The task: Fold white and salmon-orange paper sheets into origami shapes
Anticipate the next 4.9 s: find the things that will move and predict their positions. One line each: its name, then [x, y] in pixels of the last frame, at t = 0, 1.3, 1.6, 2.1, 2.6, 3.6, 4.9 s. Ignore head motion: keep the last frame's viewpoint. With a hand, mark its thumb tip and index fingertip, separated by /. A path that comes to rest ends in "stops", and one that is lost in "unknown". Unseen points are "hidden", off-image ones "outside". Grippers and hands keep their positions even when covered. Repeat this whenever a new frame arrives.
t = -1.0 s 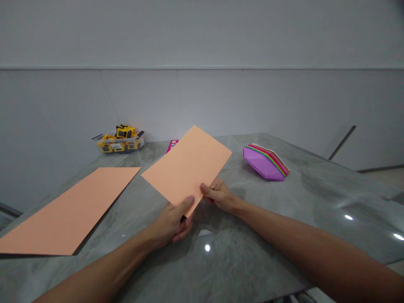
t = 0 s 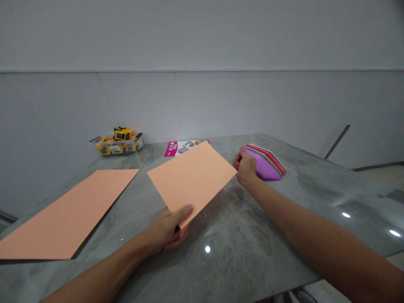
small folded salmon-orange paper sheet: [191, 178] [190, 174] [189, 175] [194, 187] [209, 260] [189, 251] [206, 269]
right hand: [244, 144]/[238, 163] [219, 172]/[230, 181] [246, 145]/[248, 162] [214, 175]/[217, 190] [196, 219]/[215, 224] [202, 182]/[212, 211] [185, 211]/[205, 215]

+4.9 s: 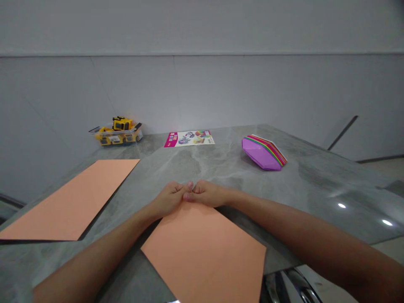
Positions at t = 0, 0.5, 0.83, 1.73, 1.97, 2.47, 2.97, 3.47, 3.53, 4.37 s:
small folded salmon-orange paper sheet: [203, 251] [188, 241] [175, 223] [204, 258] [196, 250] [157, 184] [190, 187] [185, 186] [188, 184] [192, 180]
left hand: [194, 184]/[186, 205] [181, 181]/[170, 197] [163, 170]/[159, 185] [193, 186]/[179, 203] [186, 182]/[171, 198] [134, 156]/[134, 170] [165, 168]/[168, 171] [157, 162]/[164, 174] [161, 163]/[167, 171] [174, 177]/[178, 173]
right hand: [183, 198]/[204, 203] [181, 199]/[204, 206] [189, 200]/[210, 207] [183, 195]/[200, 207] [182, 198]/[204, 204] [215, 187]/[230, 204] unknown

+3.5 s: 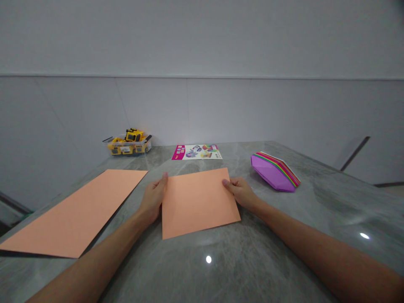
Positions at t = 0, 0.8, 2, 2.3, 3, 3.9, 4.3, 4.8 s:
small folded salmon-orange paper sheet: [198, 201] [203, 197] [207, 209] [206, 211] [214, 219] [218, 225] stops
left hand: [171, 177]/[177, 186] [184, 192]/[187, 188] [194, 199]/[203, 196] [197, 200]/[204, 197] [200, 223]/[201, 213] [203, 248]/[208, 257] [204, 250]/[206, 256] [202, 251]/[205, 255]
right hand: [221, 181]/[223, 194] [231, 173]/[218, 171] [203, 216]/[199, 183] [202, 214]/[197, 186] [208, 211]/[199, 195] [205, 221]/[199, 201] [205, 217]/[203, 199] [207, 216]/[204, 197]

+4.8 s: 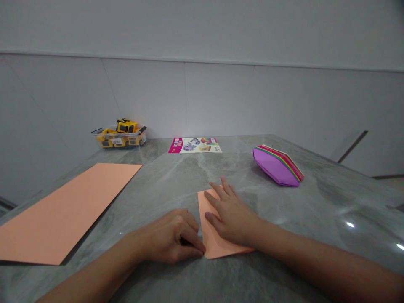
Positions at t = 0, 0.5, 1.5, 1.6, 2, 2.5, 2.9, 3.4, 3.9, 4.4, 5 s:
left hand: [204, 254]/[207, 258] [198, 225]/[198, 231] [200, 227]/[200, 234] [200, 227]/[200, 235] [199, 227]/[200, 235] [199, 227]/[202, 235] [198, 228]/[201, 235] [198, 228]/[202, 234] [200, 227]/[202, 234] [209, 235]/[202, 233] [207, 230]/[204, 234]
right hand: [208, 214]/[205, 194] [207, 214]/[199, 197] [205, 214]/[199, 196] [205, 213]/[199, 196] [205, 213]/[199, 196] [204, 213]/[199, 196] [205, 213]/[199, 196] [204, 213]/[199, 196] [205, 213]/[198, 197] [212, 202]/[216, 173] [214, 208]/[212, 196]

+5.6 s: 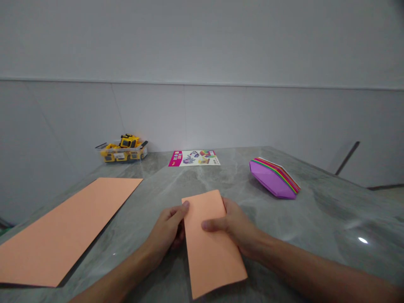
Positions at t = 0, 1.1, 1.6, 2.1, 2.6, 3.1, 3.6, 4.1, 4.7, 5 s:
small folded salmon-orange paper sheet: [211, 240] [200, 232] [205, 225] [206, 239] [211, 229] [206, 223] stops
left hand: [191, 203]/[188, 228] [190, 209]/[179, 234] [192, 203]/[183, 229] [195, 199]/[197, 219] [199, 198]/[202, 219] [195, 196]/[199, 215] [191, 196]/[197, 216] [189, 194]/[197, 212] stops
right hand: [204, 228]/[202, 206] [206, 203]/[199, 218] [208, 196]/[206, 215] [209, 195]/[208, 213] [218, 185]/[220, 210] [214, 190]/[218, 216] [213, 193]/[220, 220] [211, 196]/[216, 224] [210, 198]/[217, 226] [211, 199]/[216, 227]

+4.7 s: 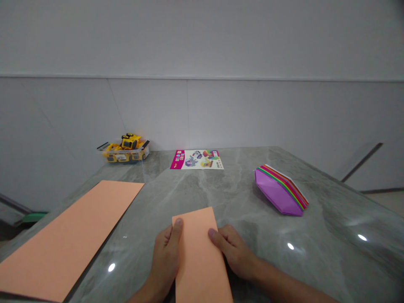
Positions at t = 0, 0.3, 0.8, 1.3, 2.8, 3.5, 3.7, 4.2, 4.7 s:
small folded salmon-orange paper sheet: [201, 255] [202, 256] [200, 255] [199, 254] [186, 242] [192, 215] stops
left hand: [185, 221]/[194, 234] [185, 221]/[195, 234] [183, 220]/[191, 234] [181, 219]/[189, 231] [169, 213]/[177, 220] [189, 220]/[196, 227] [187, 220]/[191, 225] [191, 223]/[197, 229] [186, 222]/[193, 226]
right hand: [209, 230]/[216, 258] [210, 230]/[215, 259] [208, 233]/[213, 264] [208, 235]/[215, 264] [203, 245]/[220, 285] [205, 232]/[221, 271] [203, 236]/[221, 271] [207, 237]/[222, 274] [207, 227]/[222, 260]

